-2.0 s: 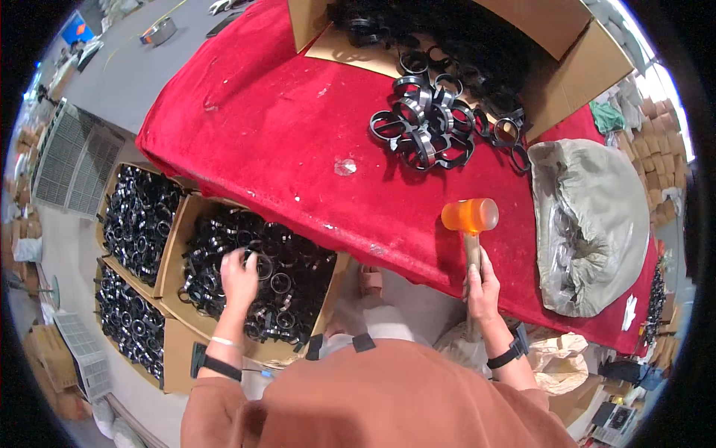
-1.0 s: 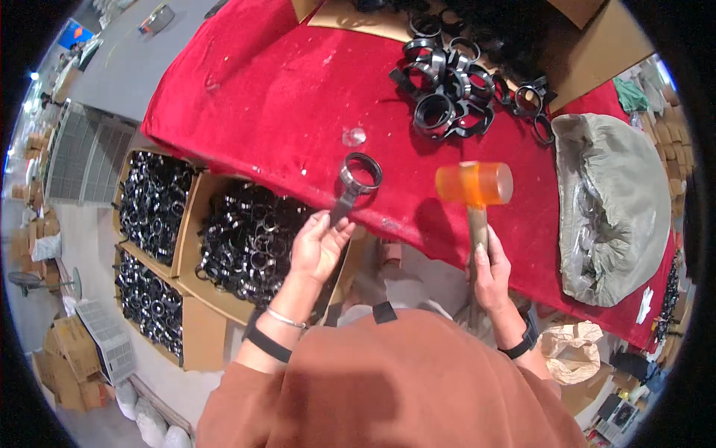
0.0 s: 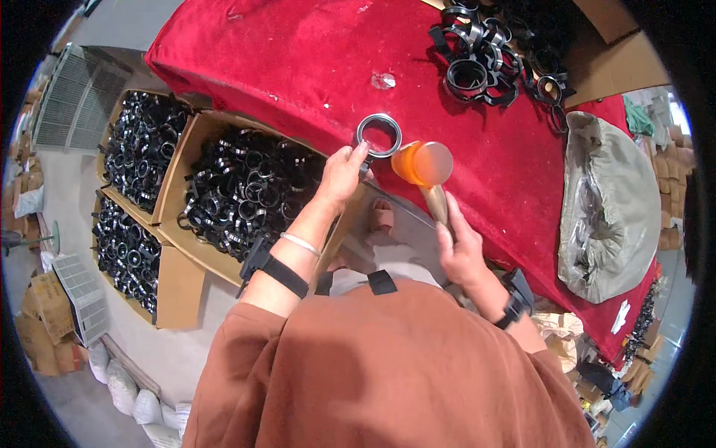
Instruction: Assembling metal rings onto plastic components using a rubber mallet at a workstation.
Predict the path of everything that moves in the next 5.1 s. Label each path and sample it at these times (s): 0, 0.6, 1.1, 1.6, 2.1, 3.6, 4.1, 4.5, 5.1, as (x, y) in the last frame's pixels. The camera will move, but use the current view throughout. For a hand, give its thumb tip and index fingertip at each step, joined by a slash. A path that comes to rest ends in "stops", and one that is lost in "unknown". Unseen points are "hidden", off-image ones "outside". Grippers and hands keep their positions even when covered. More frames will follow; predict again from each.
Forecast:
orange rubber mallet: (427, 177) (375, 98) (408, 102) (457, 99) (425, 164) (508, 182) (507, 172) (477, 166) (385, 117)
black plastic part with metal ring: (465, 77) (465, 77) (465, 77) (465, 77) (465, 77) (394, 132) (377, 141) (385, 144) (390, 150)
left hand: (366, 147)/(367, 165) (367, 142)/(366, 159) (367, 147)/(367, 161) (361, 149)/(362, 161) (357, 153)/(361, 167) (394, 144)/(397, 163) (369, 153)/(369, 170) (368, 148)/(373, 167) (376, 152)/(377, 170)
right hand: (439, 229)/(450, 194) (409, 139)/(410, 109) (441, 152)/(441, 118) (449, 165)/(457, 134) (441, 214)/(452, 180) (499, 218)/(506, 207) (501, 212)/(509, 198) (464, 235)/(478, 198) (420, 165)/(421, 130)

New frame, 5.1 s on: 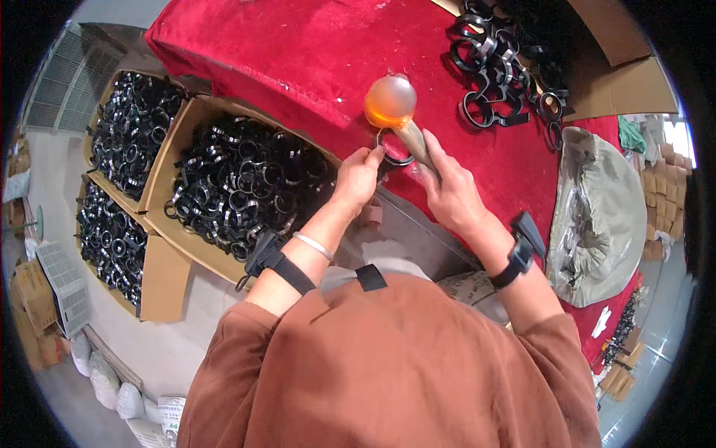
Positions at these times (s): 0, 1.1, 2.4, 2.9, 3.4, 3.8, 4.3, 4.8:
orange rubber mallet: (399, 116) (449, 99) (504, 195) (506, 196) (470, 179) (432, 186) (401, 108) (440, 123)
black plastic part with metal ring: (465, 54) (465, 54) (465, 54) (423, 89) (385, 142) (388, 138) stops
left hand: (382, 149)/(380, 167) (377, 152)/(381, 164) (448, 96)/(429, 90) (411, 113)/(404, 124) (371, 150)/(363, 161) (375, 142)/(377, 158) (378, 144)/(377, 162) (382, 149)/(381, 164)
right hand: (430, 166)/(433, 132) (466, 158)/(469, 128) (495, 230)/(504, 216) (496, 231)/(506, 216) (469, 230)/(481, 202) (439, 233)/(452, 198) (420, 157)/(425, 124) (455, 165)/(462, 138)

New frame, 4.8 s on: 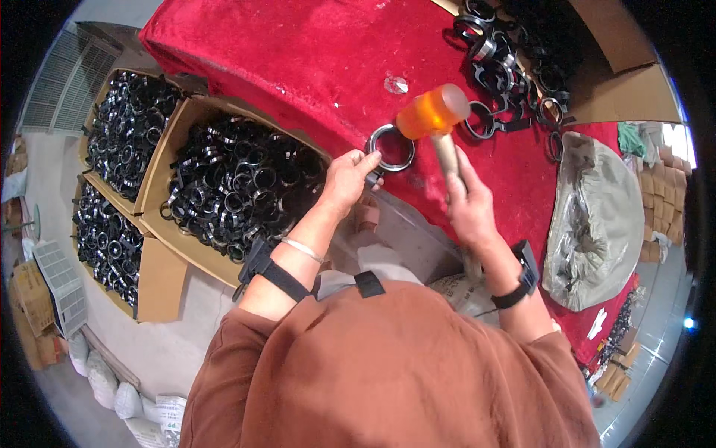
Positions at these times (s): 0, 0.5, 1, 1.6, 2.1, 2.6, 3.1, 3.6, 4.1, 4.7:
orange rubber mallet: (439, 130) (389, 118) (446, 133) (478, 181) (476, 189) (474, 195) (468, 195) (468, 194) (470, 193) (477, 179)
black plastic part with metal ring: (389, 149) (390, 156) (390, 151) (390, 149) (384, 161) (386, 159) (291, 180) hidden hidden hidden
black plastic part with metal ring: (479, 120) (479, 120) (479, 120) (479, 120) (479, 120) (479, 120) (479, 120) (479, 120) (391, 136) (380, 144)
left hand: (379, 155)/(377, 170) (378, 154)/(378, 169) (375, 157)/(373, 174) (374, 152)/(374, 168) (367, 172)/(372, 177) (366, 171)/(368, 185) (260, 194)/(248, 182) (518, 129)/(510, 109) (361, 173)/(358, 161) (372, 152)/(365, 172)
right hand: (453, 173)/(461, 145) (418, 167)/(421, 135) (451, 185)/(458, 160) (453, 235)/(470, 202) (475, 231)/(483, 209) (474, 233)/(482, 208) (469, 236)/(475, 215) (470, 235)/(476, 211) (471, 236)/(476, 214) (474, 232)/(487, 202)

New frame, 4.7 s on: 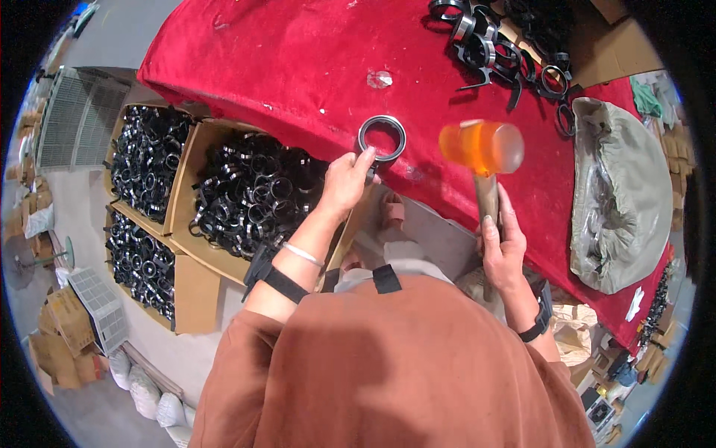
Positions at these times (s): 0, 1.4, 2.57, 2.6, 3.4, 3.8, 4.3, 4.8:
orange rubber mallet: (483, 164) (416, 77) (435, 116) (431, 115) (437, 172) (505, 183) (499, 188) (501, 176)
black plastic part with metal ring: (380, 140) (386, 142) (396, 144) (391, 145) (358, 163) hidden hidden hidden
black plastic part with metal ring: (477, 55) (477, 55) (477, 55) (477, 55) (477, 55) (477, 55) (498, 61) (369, 144)
left hand: (371, 149)/(370, 170) (371, 150)/(369, 167) (368, 148)/(375, 165) (368, 148)/(375, 165) (332, 164)/(344, 175) (423, 114)/(407, 98) (483, 91)/(485, 94) (363, 158)/(364, 175)
right hand: (486, 221)/(498, 188) (454, 137)/(452, 99) (448, 162)/(454, 133) (446, 164)/(452, 137) (450, 232)/(460, 196) (502, 227)/(511, 206) (496, 230)/(505, 208) (499, 221)/(508, 198)

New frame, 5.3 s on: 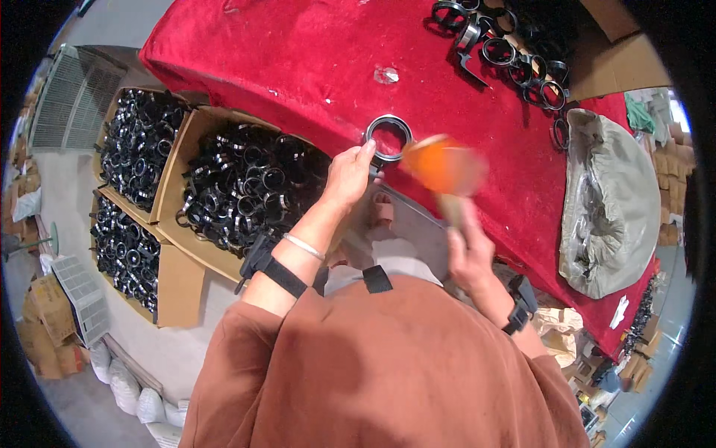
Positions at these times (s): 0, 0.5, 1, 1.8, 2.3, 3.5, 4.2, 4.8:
orange rubber mallet: (447, 179) (403, 111) (446, 122) (445, 134) (430, 172) (502, 178) (490, 162) (433, 163)
black plastic part with metal ring: (468, 38) (468, 38) (468, 38) (468, 38) (468, 38) (466, 50) (380, 129) (382, 132)
left hand: (371, 142)/(379, 160) (377, 147)/(385, 168) (371, 142)/(380, 162) (373, 144)/(380, 161) (363, 145)/(372, 163) (435, 65)/(428, 56) (368, 149)/(347, 144) (367, 136)/(362, 163)
right hand: (454, 231)/(468, 196) (429, 164)/(434, 126) (467, 167)/(468, 135) (457, 187)/(463, 159) (443, 228)/(452, 193) (499, 218)/(505, 200) (487, 205)/(488, 191) (449, 211)/(458, 176)

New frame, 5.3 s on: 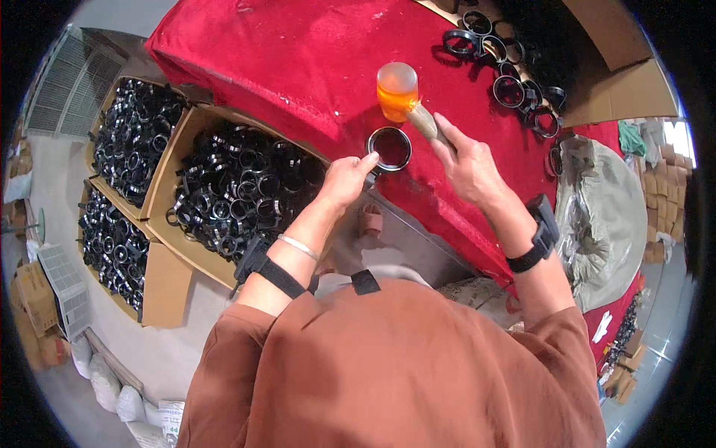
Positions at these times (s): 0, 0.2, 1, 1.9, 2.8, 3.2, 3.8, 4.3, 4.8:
orange rubber mallet: (407, 104) (405, 71) (470, 123) (447, 137) (488, 180) (486, 181) (487, 177) (503, 165) (501, 165)
black plastic part with metal ring: (508, 91) (508, 91) (508, 91) (508, 91) (508, 91) (508, 91) (477, 118) (404, 135) (391, 139)
left hand: (373, 157)/(364, 180) (369, 161)/(366, 178) (368, 161)/(366, 180) (370, 153)/(371, 173) (428, 72)/(422, 56) (498, 105)/(495, 97) (478, 115)/(475, 112) (401, 129)/(380, 128) (409, 113)/(404, 107)
right hand: (437, 144)/(438, 116) (436, 144)/(438, 103) (474, 183)/(483, 149) (446, 208)/(456, 171) (487, 218)/(493, 198) (486, 218)/(491, 202) (491, 213)/(486, 199) (508, 190)/(494, 189) (507, 188)/(494, 189)

